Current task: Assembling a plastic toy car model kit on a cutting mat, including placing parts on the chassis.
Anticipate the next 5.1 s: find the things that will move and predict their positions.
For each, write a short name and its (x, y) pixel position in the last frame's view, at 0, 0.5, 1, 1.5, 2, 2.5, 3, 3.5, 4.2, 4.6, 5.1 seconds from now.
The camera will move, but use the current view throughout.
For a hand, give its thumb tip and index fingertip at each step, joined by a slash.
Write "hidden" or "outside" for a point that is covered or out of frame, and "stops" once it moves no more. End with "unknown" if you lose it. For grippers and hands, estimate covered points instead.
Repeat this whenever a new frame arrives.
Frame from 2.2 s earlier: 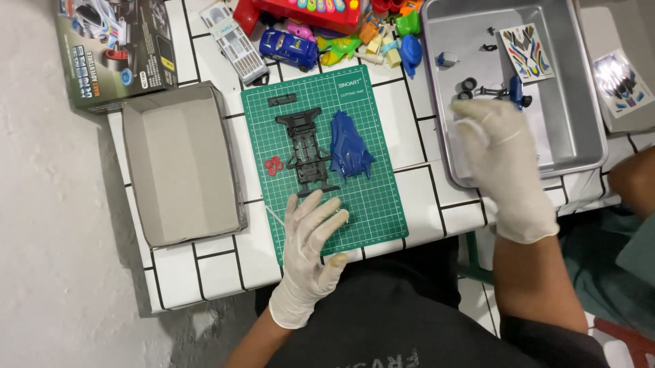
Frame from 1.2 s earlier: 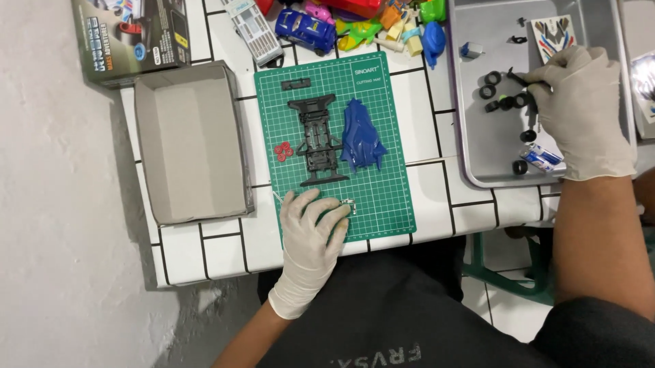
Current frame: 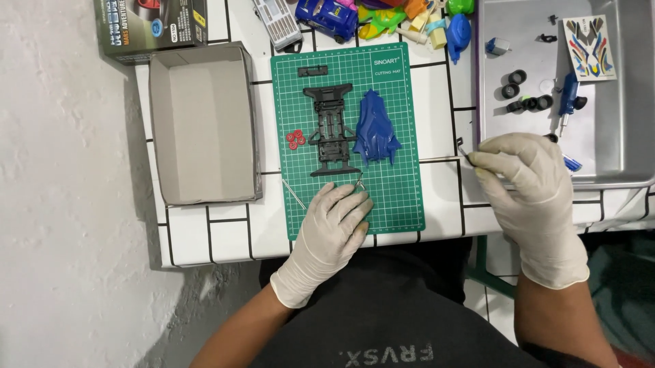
long black plastic bracket: (464, 150) (417, 129) (345, 68) stops
small black plastic clips: (548, 38) (548, 38) (548, 38) (548, 38) (548, 38) (549, 20) (538, 8) (371, 174) (342, 186) (343, 74) (340, 58)
left hand: (365, 219)/(370, 202) (363, 221)/(367, 201) (357, 226)/(360, 208) (360, 225)/(365, 209) (362, 224)/(367, 208) (361, 223)/(367, 207) (353, 223)/(360, 206) (333, 236)/(339, 211) (306, 232)/(308, 204) (304, 234)/(307, 207) (305, 229)/(308, 204)
right hand: (479, 158)/(476, 157) (431, 139)/(433, 134) (365, 70)/(358, 67) (401, 70)/(392, 70) (563, 47)/(557, 34) (562, 22)/(552, 19) (548, 17)/(540, 9) (380, 178)/(366, 172) (352, 186)/(345, 187) (350, 75)/(342, 70) (345, 62)/(336, 54)

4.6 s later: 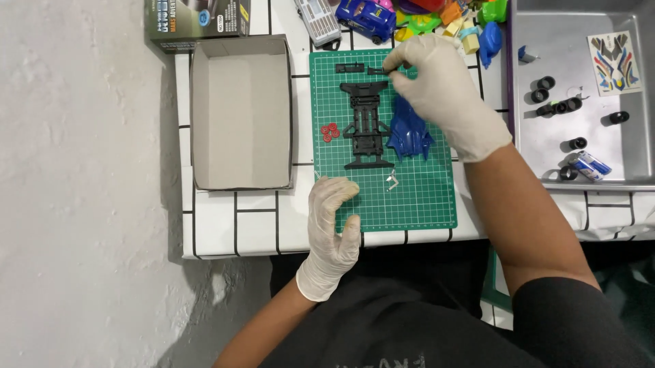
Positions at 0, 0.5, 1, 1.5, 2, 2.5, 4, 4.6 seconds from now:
small black plastic clips: (387, 71) (378, 59) stops
small green gear: (553, 104) (553, 104) (553, 104) (553, 104) (553, 104) (563, 118) (546, 110) (400, 180)
right hand: (392, 72)/(386, 67) (383, 63)/(374, 56) (536, 67)/(524, 53) (580, 125)/(581, 92) (590, 115)/(574, 110) (591, 124)/(563, 114) (549, 117)/(546, 106) (404, 184)/(400, 173)

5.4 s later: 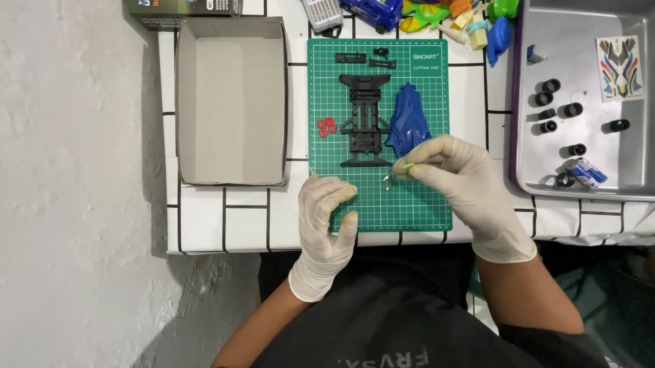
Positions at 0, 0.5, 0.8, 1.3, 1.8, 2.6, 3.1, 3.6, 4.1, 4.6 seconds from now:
small green gear: (407, 167) (364, 200) (362, 204) (358, 208) (360, 209) (442, 138) (441, 137) (418, 152) (373, 176) (370, 181)
left hand: (354, 210)/(353, 191) (365, 208)/(360, 192) (365, 209)/(359, 198) (364, 209)/(357, 212) (364, 211)/(358, 213) (357, 262)/(302, 185) (329, 263)/(309, 197) (351, 265)/(332, 191) (338, 256)/(331, 185) (337, 247)/(338, 188)
right hand: (404, 169)/(404, 158) (362, 207)/(362, 195) (362, 208)/(358, 195) (360, 209)/(358, 200) (360, 209)/(361, 202) (434, 139)/(445, 126) (433, 140)/(443, 128) (412, 154)/(420, 141) (373, 180)/(376, 168) (456, 156)/(459, 151)

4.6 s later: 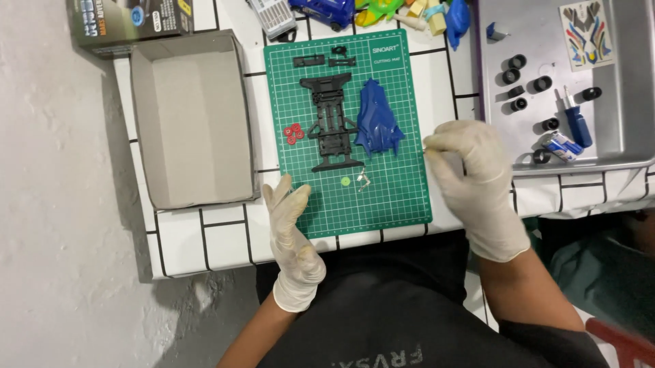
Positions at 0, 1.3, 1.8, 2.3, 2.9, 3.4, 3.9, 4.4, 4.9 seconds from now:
tiny white gear: hidden (483, 75) (350, 177) stops
left hand: (306, 257)/(304, 196) (302, 246)/(308, 199) (298, 245)/(308, 201) (301, 245)/(310, 200) (308, 237)/(314, 202) stops
right hand: (424, 147)/(424, 142) (486, 79)/(488, 73) (352, 172)/(356, 169) (418, 139)/(412, 135) (550, 65)/(552, 68) (596, 82)/(601, 70) (566, 119)/(563, 117) (584, 106)/(581, 102) (543, 88)/(532, 90)

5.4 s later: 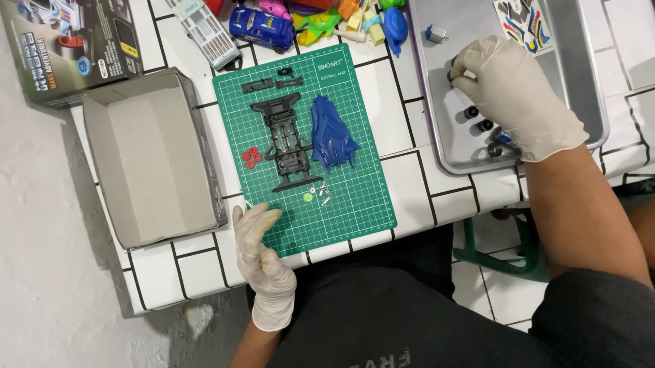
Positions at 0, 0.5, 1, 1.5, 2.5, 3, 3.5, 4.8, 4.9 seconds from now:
black rubber tire: (452, 76) (452, 76) (452, 76) (455, 71) (469, 73) (471, 72) (467, 73) hidden hidden
right hand: (462, 78)/(458, 79) (464, 74)/(460, 79) (469, 75)/(466, 76) (467, 75)/(463, 75) (474, 68)/(474, 58) (477, 62)/(477, 52) (469, 66)/(466, 64) (469, 70)/(469, 71) (467, 69)/(465, 76)

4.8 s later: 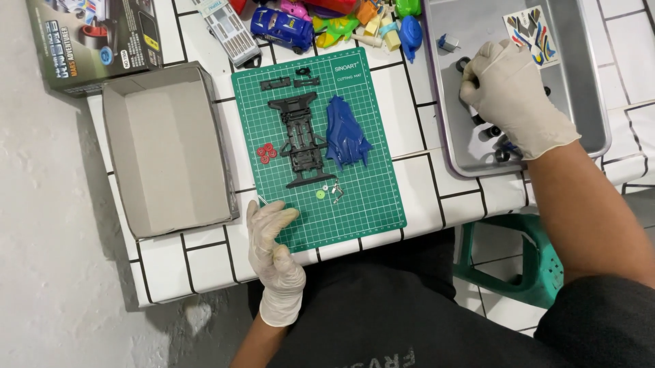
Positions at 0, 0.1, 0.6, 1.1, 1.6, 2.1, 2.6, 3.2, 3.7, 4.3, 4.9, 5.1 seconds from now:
small silver and blue motor: (448, 43) (448, 43) (448, 43) (448, 43) (448, 43) (448, 43) (448, 43) (448, 43) (448, 43) (501, 27) (476, 110) (438, 129)
left hand: (278, 249)/(291, 219) (277, 250)/(290, 220) (266, 263)/(275, 221) (266, 268)/(273, 234) (257, 269)/(269, 235) (258, 266)/(269, 235) (257, 268)/(268, 234) (274, 247)/(276, 221) (291, 220)/(267, 193) (299, 218)/(275, 195) stops
right hand: (476, 79)/(475, 80) (475, 78)/(473, 85) (421, 91)/(427, 94) (279, 171)/(280, 172) (271, 170)/(274, 168) (274, 171)/(271, 167) (272, 172)/(271, 166) (328, 123)/(326, 115) (486, 65)/(476, 34) (504, 40)/(498, 11) (480, 120)/(476, 91) (450, 134)/(433, 105)

